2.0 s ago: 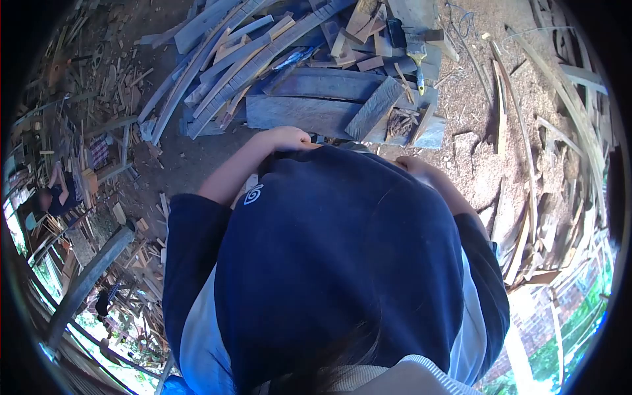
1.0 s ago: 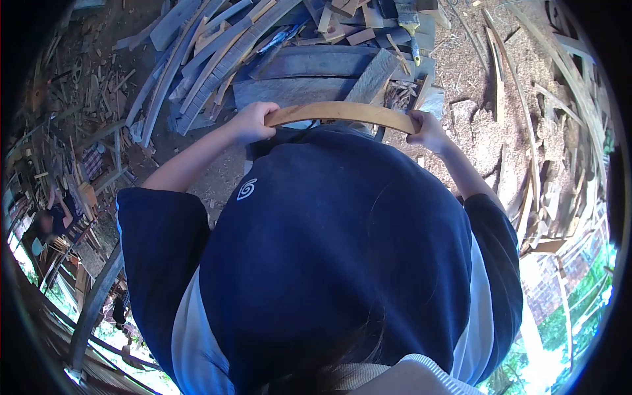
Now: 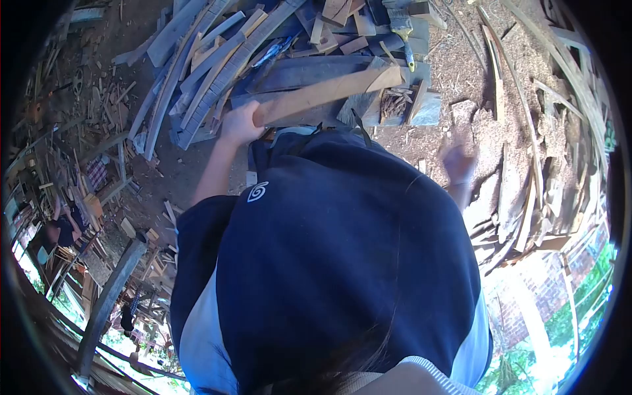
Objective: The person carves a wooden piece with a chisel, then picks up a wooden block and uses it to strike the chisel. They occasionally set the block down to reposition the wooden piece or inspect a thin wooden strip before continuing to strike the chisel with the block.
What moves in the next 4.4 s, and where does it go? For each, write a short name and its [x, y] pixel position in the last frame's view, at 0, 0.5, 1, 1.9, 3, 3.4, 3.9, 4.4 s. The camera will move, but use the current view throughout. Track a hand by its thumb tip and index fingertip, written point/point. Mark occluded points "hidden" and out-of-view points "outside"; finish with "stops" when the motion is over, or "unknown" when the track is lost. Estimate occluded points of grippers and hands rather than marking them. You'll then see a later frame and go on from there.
thin pointed wooden strip: [326, 93] [309, 108] [315, 107] hidden hidden hidden hidden [335, 107]
left hand: [261, 125]/[257, 111] [259, 126]/[255, 112] [266, 122]/[260, 103] [302, 155]/[274, 140] [302, 159]/[258, 153] [300, 157]/[280, 110] [307, 151]/[294, 111] [296, 124]/[287, 108]
right hand: [490, 141]/[471, 117] [417, 145]/[411, 117] [369, 80]/[364, 72] [354, 48]/[256, 64] [359, 62]/[256, 73] [357, 67]/[299, 41] [369, 58]/[283, 47] [400, 102]/[408, 98]

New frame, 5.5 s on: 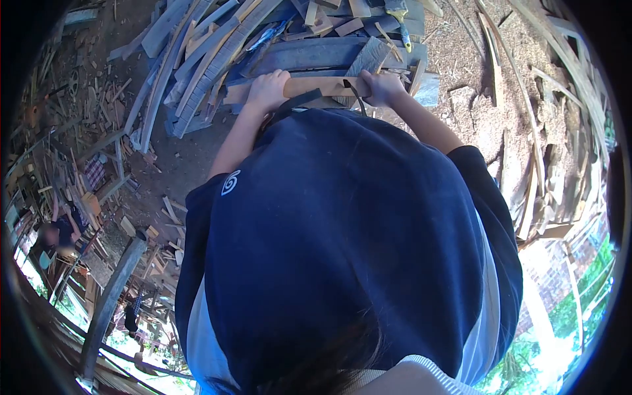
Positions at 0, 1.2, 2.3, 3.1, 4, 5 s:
thin pointed wooden strip: [316, 87] [313, 84] [309, 62] hidden [308, 14] [305, 65]
thick grey wooden block: [367, 61] [367, 61] [367, 61] [367, 61] [364, 63] [329, 52]
left hand: [293, 93]/[286, 80] [281, 95]/[277, 76] [278, 75]/[276, 59] [286, 88]/[286, 86] [282, 90]/[283, 87] [272, 82]/[265, 64]
right hand: [369, 97]/[367, 79] [377, 100]/[379, 88] [385, 63]/[391, 32] [363, 54]/[422, 28] [358, 64]/[372, 65] [361, 39]/[377, 40]

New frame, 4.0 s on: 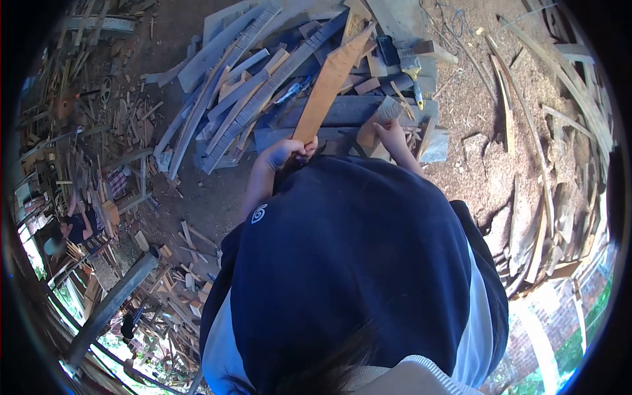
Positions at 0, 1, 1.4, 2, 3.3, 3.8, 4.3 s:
thin pointed wooden strip: [329, 84] [323, 135] [332, 142] [331, 126] [336, 168] [338, 143] [332, 131]
thick grey wooden block: [378, 123] [339, 142] [339, 142] [339, 142] [339, 142] [339, 142] [351, 139]
left hand: [304, 153]/[305, 150] [296, 146]/[290, 131] [321, 160]/[301, 137] [295, 145]/[283, 127] [308, 177]/[301, 167] [309, 153]/[302, 138] [306, 152]/[295, 140]
right hand: [373, 124]/[386, 124] [369, 117]/[384, 116] [358, 130]/[371, 135] [384, 139]/[382, 119] [367, 184]/[378, 172] [376, 155]/[377, 142] [375, 152]/[387, 133]

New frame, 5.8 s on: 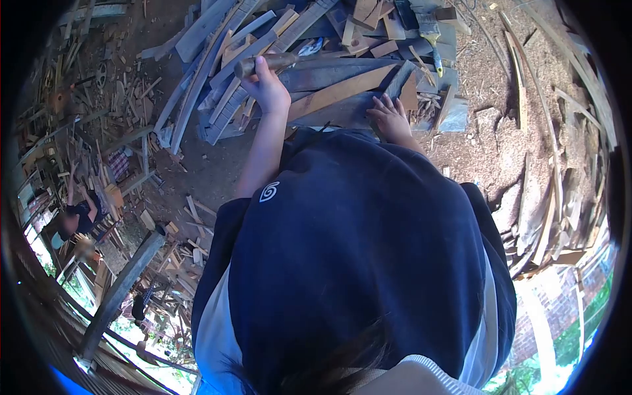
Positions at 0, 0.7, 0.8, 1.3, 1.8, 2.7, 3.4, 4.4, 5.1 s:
thick grey wooden block: [396, 84] [404, 100] [404, 100] [404, 100] [412, 91] [413, 91] [428, 96] [420, 61] [435, 44]
wooden-handled chisel: [267, 63] [364, 46] [372, 43] [383, 54] [385, 57] [364, 55] [393, 65] hidden hidden
left hand: [258, 57]/[250, 60] [382, 43]/[375, 45] [389, 39]/[382, 41] [401, 53]/[395, 54] [406, 61]/[401, 62] [384, 53]/[379, 53] [411, 71]/[406, 67] [406, 64]/[410, 50] [413, 72]/[415, 58]
right hand: [377, 121]/[370, 111] [432, 126]/[442, 124] [430, 124]/[440, 124] [417, 121]/[424, 119] [376, 111]/[403, 103] [381, 114]/[408, 102] [407, 112]/[416, 104] [410, 113]/[433, 64] [433, 105]/[434, 39]

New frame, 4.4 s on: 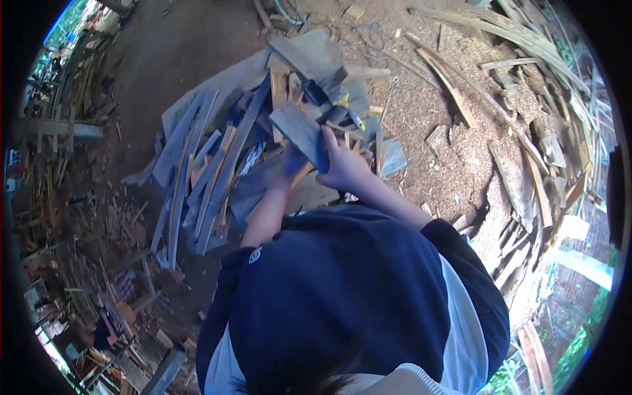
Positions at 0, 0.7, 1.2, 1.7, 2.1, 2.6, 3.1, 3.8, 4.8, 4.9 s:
thick grey wooden block: [301, 136] [283, 125] [285, 141] [284, 138] [302, 100] [295, 104] [276, 116] [267, 139] [302, 144] [318, 141]
wooden-handled chisel: hidden hidden hidden hidden [299, 138] [300, 139] [291, 139] hidden [279, 147] [270, 150]
left hand: [316, 138]/[316, 126] [317, 143]/[316, 131] [314, 136]/[313, 131] [315, 136]/[314, 129] [313, 143]/[309, 139] [312, 143]/[310, 140] [305, 144]/[305, 139] [313, 145]/[311, 134] [295, 146]/[291, 142] [285, 147]/[281, 148]
right hand: [323, 176]/[325, 129] [324, 162]/[298, 116] [321, 167]/[296, 130] [319, 167]/[296, 128] [304, 147]/[300, 96] [298, 140]/[303, 87] [291, 144]/[285, 88] [308, 168]/[285, 130] [311, 172]/[317, 136] [326, 162]/[336, 137]

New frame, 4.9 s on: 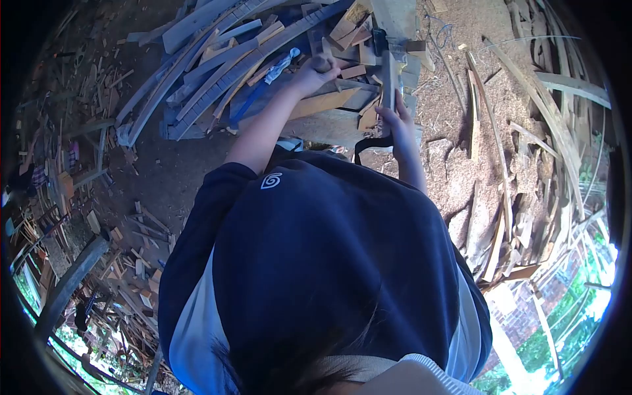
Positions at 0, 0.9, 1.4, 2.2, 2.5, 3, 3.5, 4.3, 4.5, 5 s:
thick grey wooden block: [388, 87] [360, 130] [360, 138] [362, 141] [361, 141] [359, 140] [361, 139] [360, 138] [361, 135] [401, 90]
wooden-handled chisel: [322, 64] [311, 84] [323, 91] [332, 92] [334, 94] [334, 106] [334, 109] [338, 104] [349, 87] [360, 76]
left hand: [339, 71]/[333, 69] [333, 83]/[328, 81] [345, 93]/[341, 90] [353, 98]/[346, 91] [354, 97]/[350, 92] [351, 105]/[349, 99] [349, 108]/[346, 101] [354, 102]/[351, 95] [362, 89]/[357, 84] [369, 83]/[360, 79]
right hand: [380, 110]/[394, 93] [356, 155]/[368, 129] [361, 163]/[368, 137] [365, 166]/[369, 141] [364, 165]/[367, 138] [362, 167]/[366, 138] [360, 169]/[366, 138] [359, 168]/[365, 138] [363, 161]/[366, 138] [392, 127]/[408, 95]

